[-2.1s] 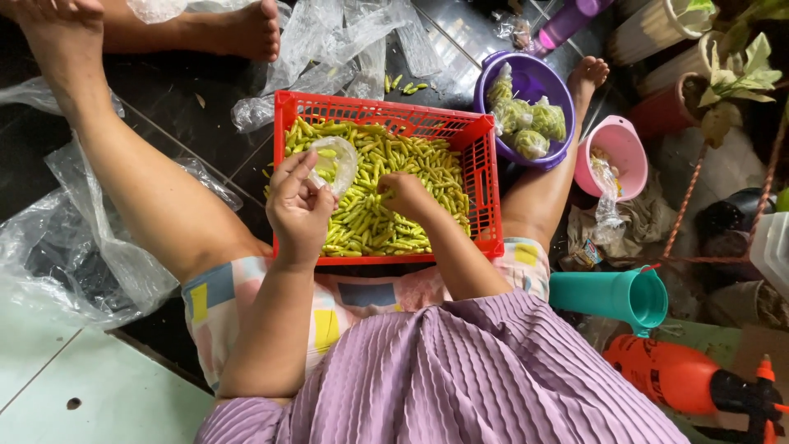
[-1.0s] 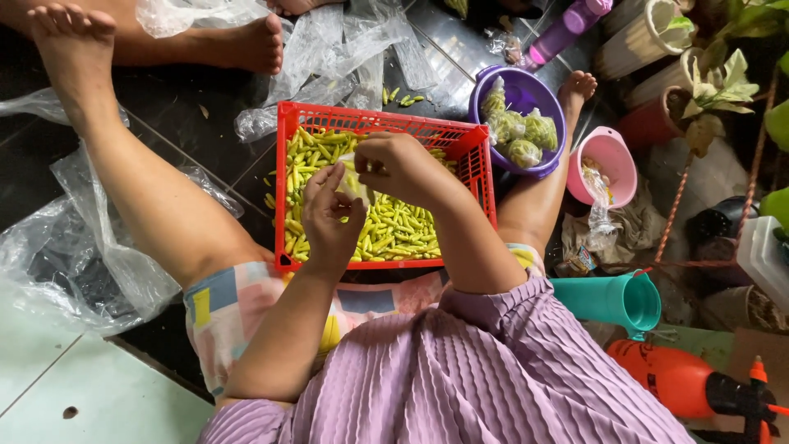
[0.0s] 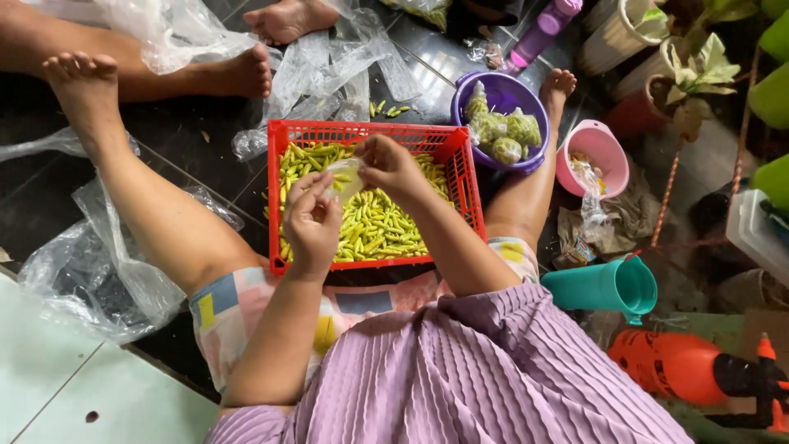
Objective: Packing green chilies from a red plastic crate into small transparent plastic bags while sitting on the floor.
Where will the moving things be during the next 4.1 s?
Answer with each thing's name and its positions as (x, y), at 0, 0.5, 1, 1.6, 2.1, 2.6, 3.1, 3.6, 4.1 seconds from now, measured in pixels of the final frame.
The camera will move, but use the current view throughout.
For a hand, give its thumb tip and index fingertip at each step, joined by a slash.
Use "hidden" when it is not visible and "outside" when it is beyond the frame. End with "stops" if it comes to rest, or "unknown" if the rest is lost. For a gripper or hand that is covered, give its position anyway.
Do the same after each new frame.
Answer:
small clear plastic bag of chilies: (345, 180) (371, 197) (375, 203) (396, 240) (391, 235) (394, 244) (392, 250) (399, 240) (418, 199)
left hand: (333, 197)/(328, 172) (344, 171)/(348, 160) (348, 198)/(349, 186) (367, 221)/(369, 222) (366, 247)/(361, 241) (376, 261)/(372, 254) (367, 262)/(364, 253) (384, 253)/(375, 252) (406, 258)/(394, 246)
right hand: (358, 170)/(355, 147) (393, 170)/(388, 172) (398, 180)/(409, 181) (419, 232)/(421, 229) (413, 227)/(420, 225) (415, 237)/(421, 237) (421, 248)/(426, 251) (401, 277)/(404, 179) (428, 157)/(397, 168)

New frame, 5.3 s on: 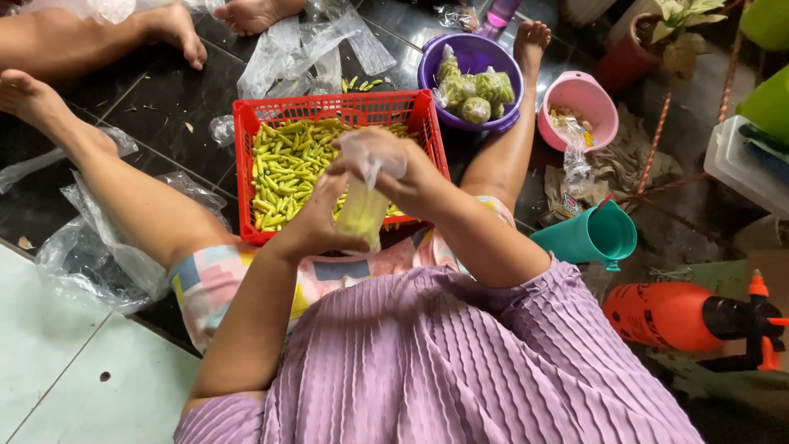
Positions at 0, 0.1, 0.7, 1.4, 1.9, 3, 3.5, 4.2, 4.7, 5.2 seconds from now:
small clear plastic bag of chilies: (362, 203) (357, 219) (361, 235) (367, 241) (372, 240) (351, 187) (342, 218) (331, 219) (394, 232) (354, 176)
left hand: (367, 254)/(359, 175) (367, 274)/(363, 214) (400, 289)/(395, 248) (394, 255)/(395, 258) (396, 246)/(386, 254) (334, 197)/(333, 203) (344, 211)/(343, 215) (328, 216)/(327, 215) (403, 220)/(395, 220) (334, 155)/(329, 156)
right hand: (353, 166)/(334, 172) (344, 189)/(325, 196) (339, 223)/(320, 227) (353, 203)/(342, 220) (372, 195)/(359, 195) (418, 134)/(429, 87) (378, 189)/(356, 180) (383, 186)/(390, 182) (356, 170)/(348, 165) (320, 193)/(310, 197)

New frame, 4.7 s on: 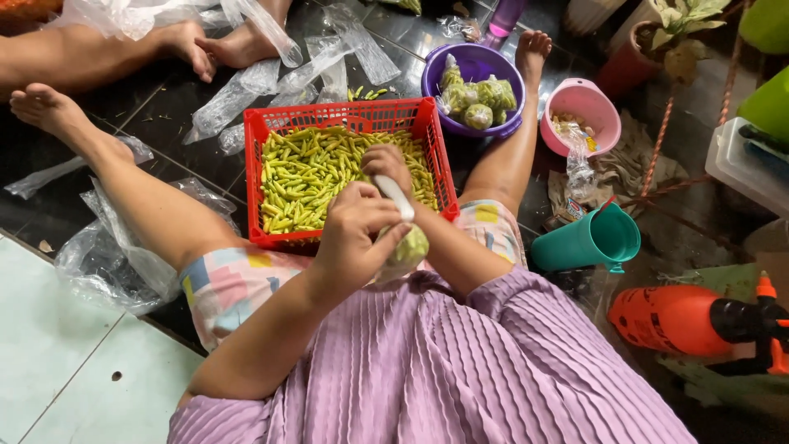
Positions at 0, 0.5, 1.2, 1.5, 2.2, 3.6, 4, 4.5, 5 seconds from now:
small clear plastic bag of chilies: (403, 237) (365, 184) (339, 199) (347, 199) (359, 227) (367, 213) (368, 206) (374, 208) (385, 211)
left hand: (411, 223)/(403, 224) (346, 165)/(341, 166) (337, 177)/(333, 179) (344, 188)/(347, 188) (365, 216)/(360, 216) (383, 232)/(368, 200) (385, 225)/(375, 192) (369, 228)/(377, 190) (352, 248)/(375, 190)
right hand: (367, 177)/(359, 173) (333, 201)/(323, 205) (346, 187)/(349, 204) (356, 185)/(362, 201) (355, 198)/(361, 197) (365, 191)/(375, 187) (369, 184)/(378, 181) (379, 181)/(379, 181) (377, 180)/(379, 181)

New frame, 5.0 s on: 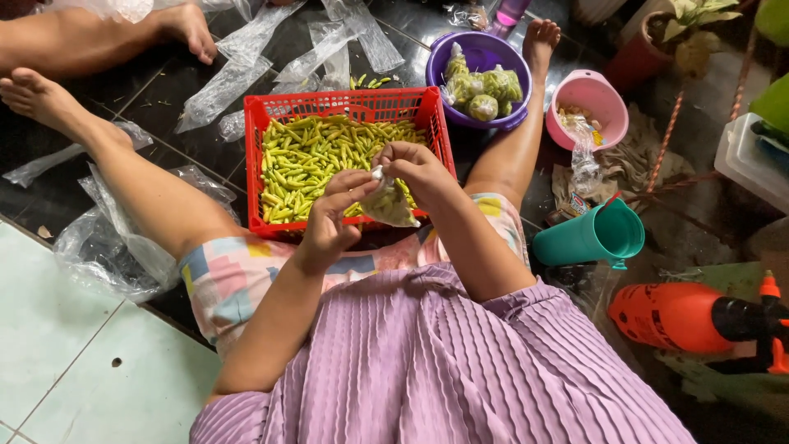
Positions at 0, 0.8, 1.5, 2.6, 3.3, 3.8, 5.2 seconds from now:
small clear plastic bag of chilies: (390, 202) (363, 202) (366, 203) (469, 50) stops
empty narrow clear plastic bag: (125, 232) (125, 232) (125, 232) (125, 232) (125, 232) (125, 232) (214, 150)
left hand: (357, 241)/(381, 181) (333, 240)/(365, 187) (292, 221)/(350, 181) (328, 204)/(305, 188) (325, 205)/(303, 191) (326, 202)/(312, 188) (251, 191)/(250, 192)
right hand: (382, 171)/(385, 172) (368, 227)/(366, 167) (373, 225)/(367, 182) (409, 128)/(399, 127) (400, 173)/(394, 176) (389, 181)/(392, 169) (388, 183)/(392, 164)

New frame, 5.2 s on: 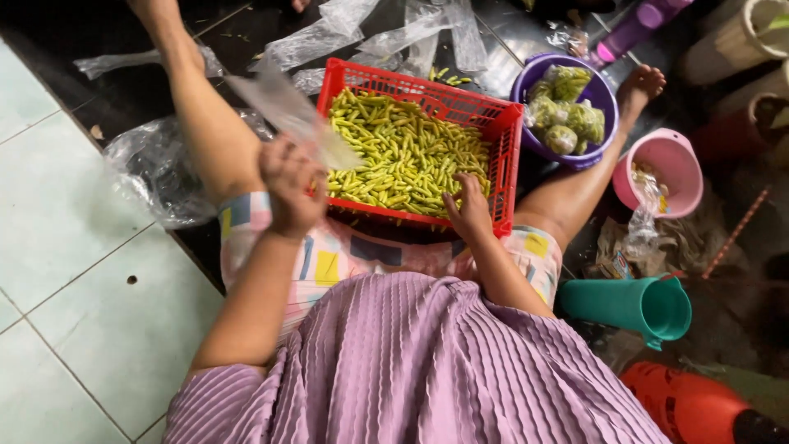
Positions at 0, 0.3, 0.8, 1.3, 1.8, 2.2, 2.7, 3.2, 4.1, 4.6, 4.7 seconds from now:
empty narrow clear plastic bag: (293, 113) (404, 154) (411, 156) (425, 164) (412, 159) (409, 157) (394, 160) (373, 159) (395, 171) stops
left hand: (318, 167)/(318, 167) (399, 212)/(395, 211) (405, 219)/(399, 217) (399, 219)/(391, 216) (395, 210)/(391, 209) (397, 212)/(396, 210) (390, 202)/(389, 200) (412, 221)/(397, 218) (400, 193)/(399, 196) (387, 199)/(384, 190) (383, 192)/(380, 187)
right hand: (445, 194)/(455, 176) (444, 196)/(452, 181) (412, 225)/(421, 204) (424, 214)/(427, 213) (422, 210)/(427, 202) (420, 210)/(422, 197) (412, 212)/(412, 204) (424, 203)/(421, 195) (418, 205)/(419, 196) (411, 208)/(421, 198) (418, 204)/(428, 185)

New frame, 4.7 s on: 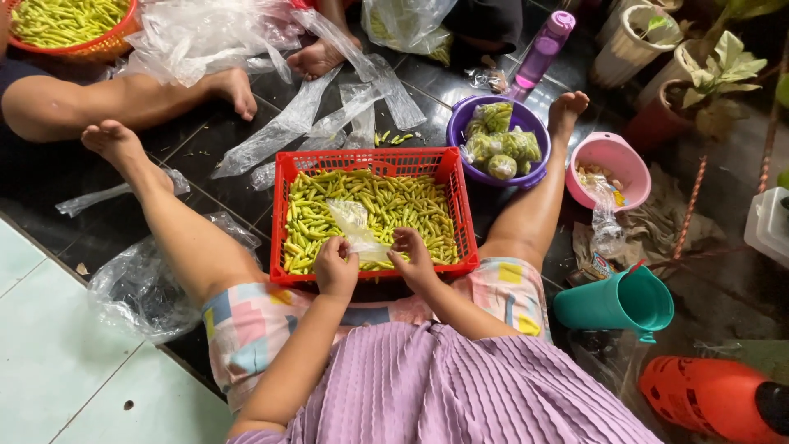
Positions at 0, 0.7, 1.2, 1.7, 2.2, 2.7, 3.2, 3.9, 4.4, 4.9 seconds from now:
empty narrow clear plastic bag: (355, 231) (336, 230) (369, 221) (370, 226) (370, 228) (380, 206) (331, 236) (316, 247) (305, 250) (304, 250)
left hand: (352, 254)/(348, 250) (372, 262)/(365, 256) (323, 224)/(303, 205) (321, 226)/(323, 232) (321, 227)/(325, 233) (376, 249)/(345, 220) (377, 251)/(336, 225) (337, 242)/(284, 225) (325, 242)/(275, 228) (323, 243)/(279, 229)
right hand: (385, 257)/(390, 237) (378, 282)/(372, 268) (425, 245)/(413, 209) (423, 235)/(424, 227) (439, 228)/(431, 209) (401, 261)/(406, 204) (367, 265)/(355, 246) (396, 231)/(406, 204) (392, 232)/(407, 215) (391, 232)/(411, 217)

